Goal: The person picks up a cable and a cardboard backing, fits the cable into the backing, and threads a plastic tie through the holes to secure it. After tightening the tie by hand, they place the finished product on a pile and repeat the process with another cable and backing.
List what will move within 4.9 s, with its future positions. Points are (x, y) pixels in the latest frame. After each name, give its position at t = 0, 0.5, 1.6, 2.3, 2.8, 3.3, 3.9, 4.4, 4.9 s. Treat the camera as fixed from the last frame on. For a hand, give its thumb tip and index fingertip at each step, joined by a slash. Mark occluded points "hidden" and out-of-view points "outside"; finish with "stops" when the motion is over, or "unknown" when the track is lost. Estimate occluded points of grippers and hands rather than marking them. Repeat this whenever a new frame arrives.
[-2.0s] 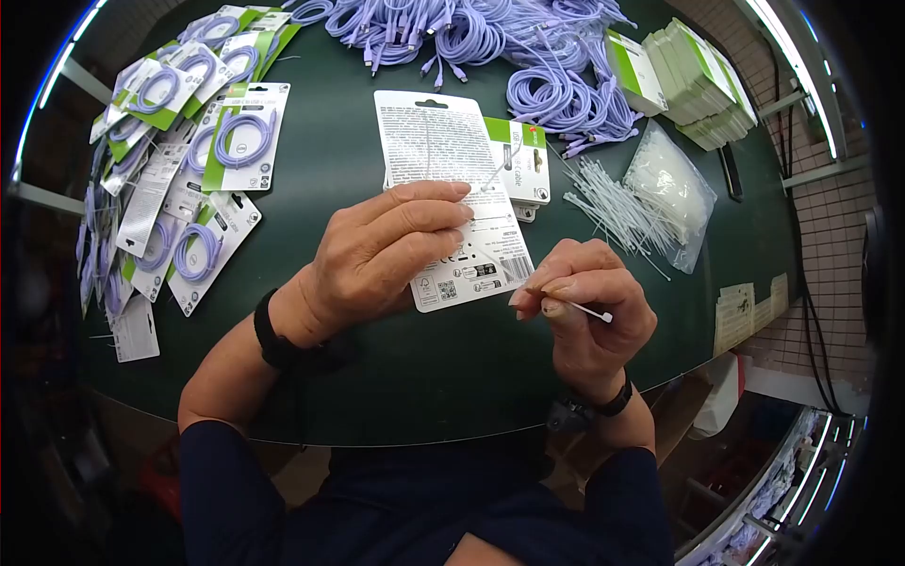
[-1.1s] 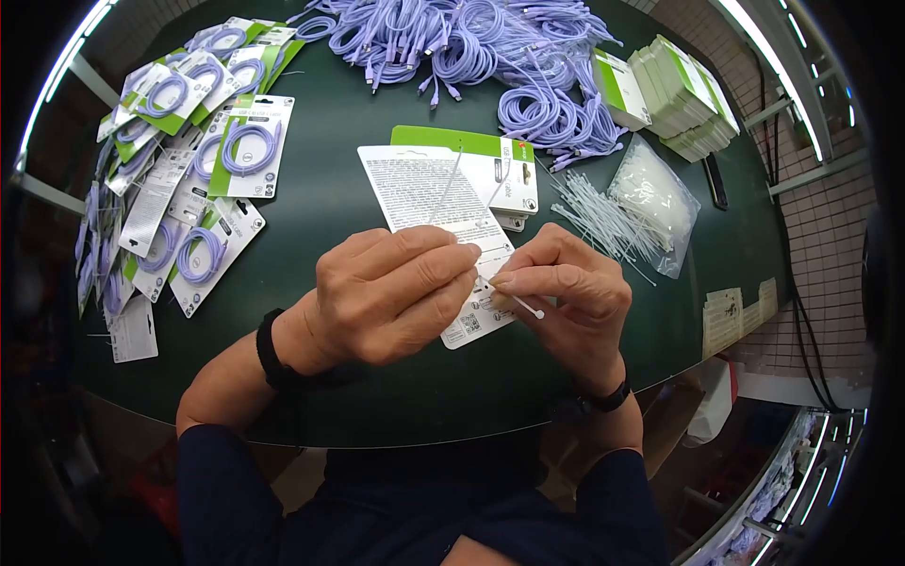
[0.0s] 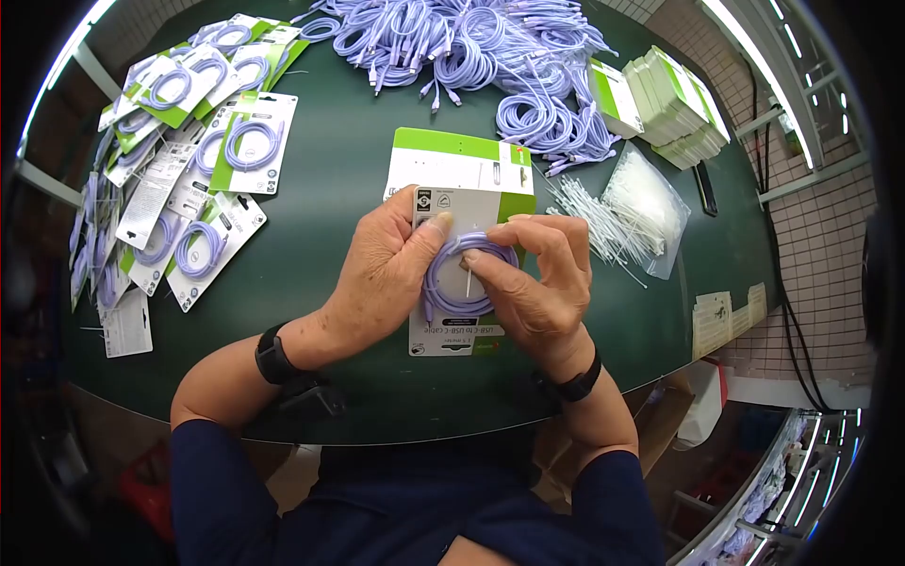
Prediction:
coiled purple cable: (467, 277) (467, 258) hidden (469, 258) (471, 277) stops
white zip tie: (468, 279) (482, 280) (491, 281) (485, 283) (505, 235) (485, 272) stops
left hand: (445, 215)/(468, 200) (462, 238)/(466, 201) unknown
right hand: (482, 265)/(473, 256) (479, 260)/(484, 262) (476, 289)/(499, 285) (475, 286)/(499, 282) (499, 238)/(512, 221) (490, 276)/(486, 269) (495, 270)/(493, 261) stops

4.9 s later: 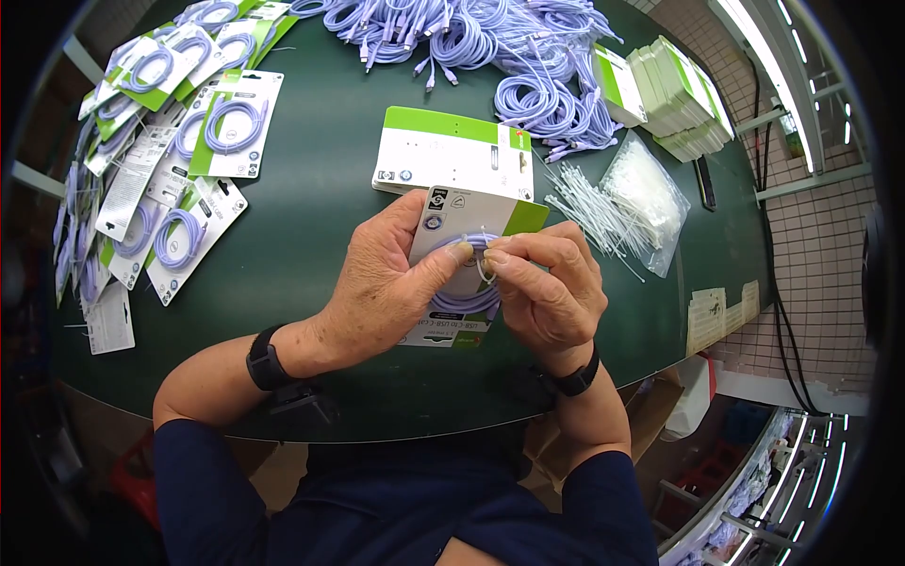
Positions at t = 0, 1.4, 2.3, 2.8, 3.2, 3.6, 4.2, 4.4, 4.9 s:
green and white backing card: (464, 265) (461, 272) (503, 298) (492, 305) (469, 289) (461, 254) (484, 264) (479, 254) (479, 237)
coiled purple cable: (465, 275) (463, 286) (505, 308) (495, 317) (464, 303) (467, 252) (481, 270) (473, 251) (484, 237)
white zip tie: (482, 267) (480, 269) (499, 290) (479, 284) (473, 266) (455, 210) (457, 209) (457, 209) (479, 202)
left hand: (469, 247)/(473, 209) (470, 257)/(474, 219) (495, 289)/(493, 248) (494, 294)/(484, 249) (480, 277)/(462, 236) (472, 217)/(442, 141) (456, 235)/(469, 214) (455, 221)/(474, 184) (466, 225)/(466, 191)
right hand: (490, 261)/(492, 253) (496, 251)/(493, 241) (520, 256)/(505, 258) (497, 225)/(514, 228) (574, 200)/(571, 194) (475, 246)/(477, 211) (475, 279)/(492, 218) (479, 257)/(481, 213) (509, 238)/(503, 210)

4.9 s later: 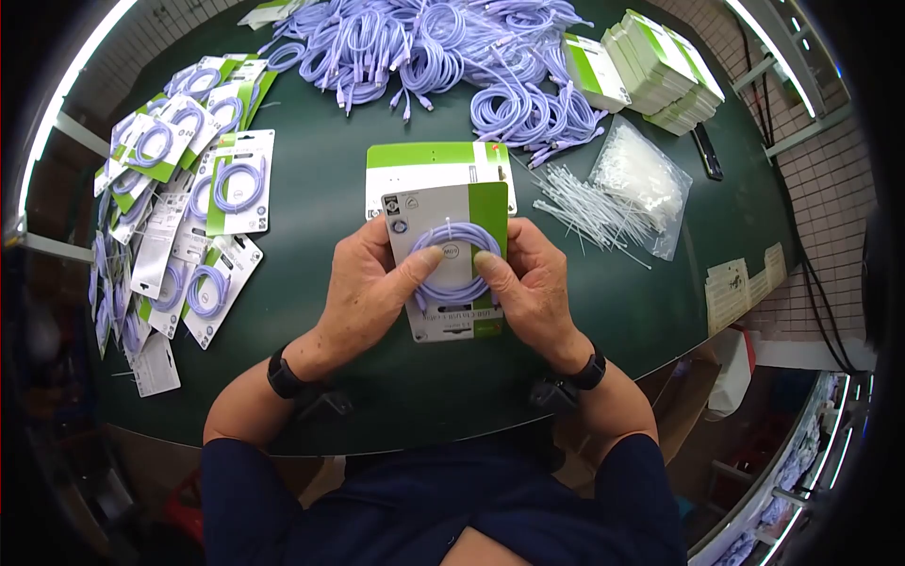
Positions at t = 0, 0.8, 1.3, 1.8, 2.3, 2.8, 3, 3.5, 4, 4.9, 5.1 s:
green and white backing card: (450, 262) (457, 251) (454, 257) (450, 244) (457, 251) (256, 211) (162, 186) (181, 204) stops
coiled purple cable: (454, 262) (458, 243) (451, 247) (451, 234) (461, 243) (252, 197) (161, 173) (184, 189) stops
white zip tie: (448, 229) (470, 209) (463, 215) (464, 201) (460, 212) (233, 164) hidden hidden hidden hidden hidden
coiled purple cable: hidden hidden hidden hidden hidden hidden hidden hidden (521, 113) (464, 231) (462, 250)
left hand: (437, 253)/(436, 220) (458, 288)/(462, 258) (458, 293)/(461, 276) (447, 272)/(449, 243) (428, 267)/(434, 246) (213, 224)/(220, 206) (133, 190)/(125, 179) (383, 118)/(388, 103) (511, 121)/(482, 113) (460, 274)/(475, 246) (460, 298)/(466, 269)
right hand: (479, 257)/(475, 231) (493, 231)/(483, 225) (477, 253)/(476, 235) (481, 270)/(482, 221) (463, 274)/(465, 225) (462, 265)/(452, 254) (463, 269)/(453, 259) (459, 271)/(449, 260) (459, 276)/(452, 266) (511, 247)/(476, 215) (512, 237)/(479, 209)

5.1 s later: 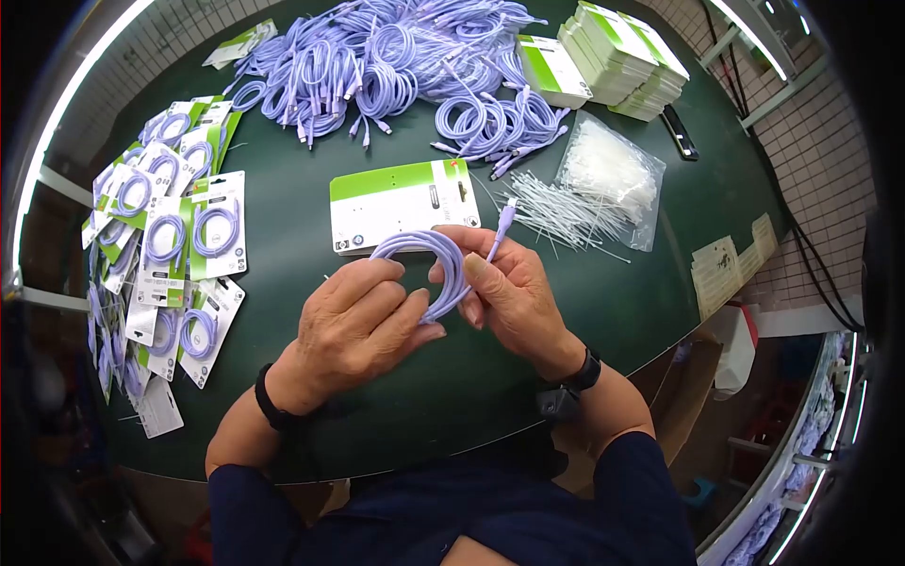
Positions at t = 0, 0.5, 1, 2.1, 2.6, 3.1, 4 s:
coiled purple cable: (420, 275) (422, 256) (403, 288) (411, 258) (407, 279) (410, 335) (421, 275)
left hand: (424, 321)/(423, 294) (422, 309)/(428, 276) (451, 321)/(458, 287) (381, 227)/(403, 217) (412, 265)/(405, 232) (414, 316)/(419, 296) (457, 336)/(465, 266)
right hand: (466, 256)/(435, 231) (463, 266)/(436, 223) (411, 346)/(407, 311) (467, 246)/(428, 239) (436, 268)/(414, 268) (409, 338)/(417, 339) (448, 258)/(439, 291)

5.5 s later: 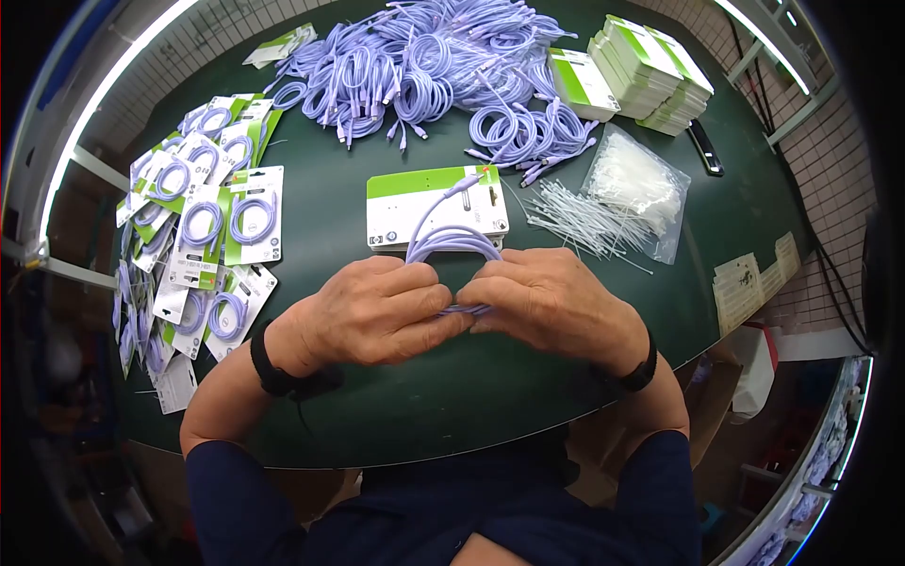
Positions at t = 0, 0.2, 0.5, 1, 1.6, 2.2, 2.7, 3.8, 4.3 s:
green and white backing card: (437, 204) (437, 204) (437, 204) (437, 204) (437, 204) (451, 205) (444, 196) (421, 288) (429, 294)
coiled purple cable: (454, 269) (457, 262) (469, 246) (471, 247) (473, 239) (522, 190) (534, 178) (456, 243) (434, 290)
left hand: (439, 319)/(451, 312) (443, 313)/(456, 305) (454, 292)/(471, 285) (452, 292)/(469, 289) (441, 287)/(459, 285) (430, 253)/(440, 171) (423, 233)/(437, 190) (437, 353)/(437, 334) (417, 323)/(436, 314)
right hand: (479, 326)/(473, 300) (482, 316)/(479, 296) (489, 298)/(485, 276) (491, 295)/(485, 272) (500, 281)/(489, 269) (528, 232)/(528, 214) (535, 224)/(545, 204) (464, 282)/(467, 271) (460, 329)/(448, 321)

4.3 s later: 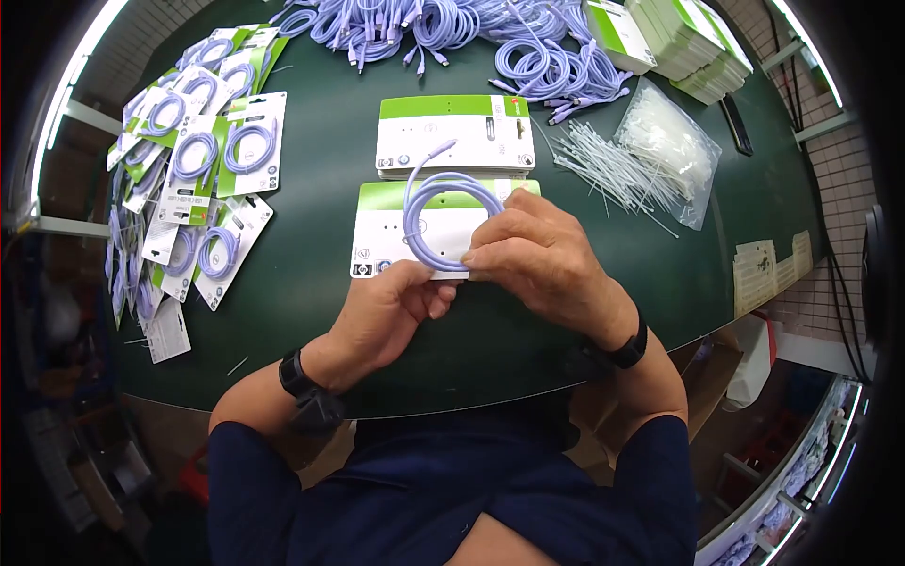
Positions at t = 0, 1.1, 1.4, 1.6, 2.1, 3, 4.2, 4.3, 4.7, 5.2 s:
green and white backing card: (444, 228) (446, 207) (435, 216) (432, 217) (448, 199) (434, 168) (442, 205) (451, 220) (466, 261) (494, 303)
coiled purple cable: (452, 221) (455, 204) (448, 206) (448, 206) (454, 196) (410, 161) (425, 207) (435, 226) (450, 287) (503, 330)
white zip tie: hidden hidden hidden hidden hidden hidden (609, 161) (599, 171) (597, 199) (572, 149)
left hand: (428, 260)/(450, 251) (448, 203)/(451, 176) (437, 200)/(448, 178) (434, 203)/(441, 182) (440, 201)/(444, 174) (403, 162)/(408, 152) (416, 209)/(414, 165) (431, 228)/(433, 185) (455, 271)/(457, 237) (469, 298)/(482, 269)
right hand: (478, 269)/(468, 258) (463, 267)/(457, 238) (459, 271)/(454, 244) (455, 273)/(450, 249) (464, 255)/(459, 236) (587, 183)/(597, 184) (591, 164)/(590, 163) (586, 172)/(587, 163) (588, 182)/(587, 173) (589, 162)/(578, 158)

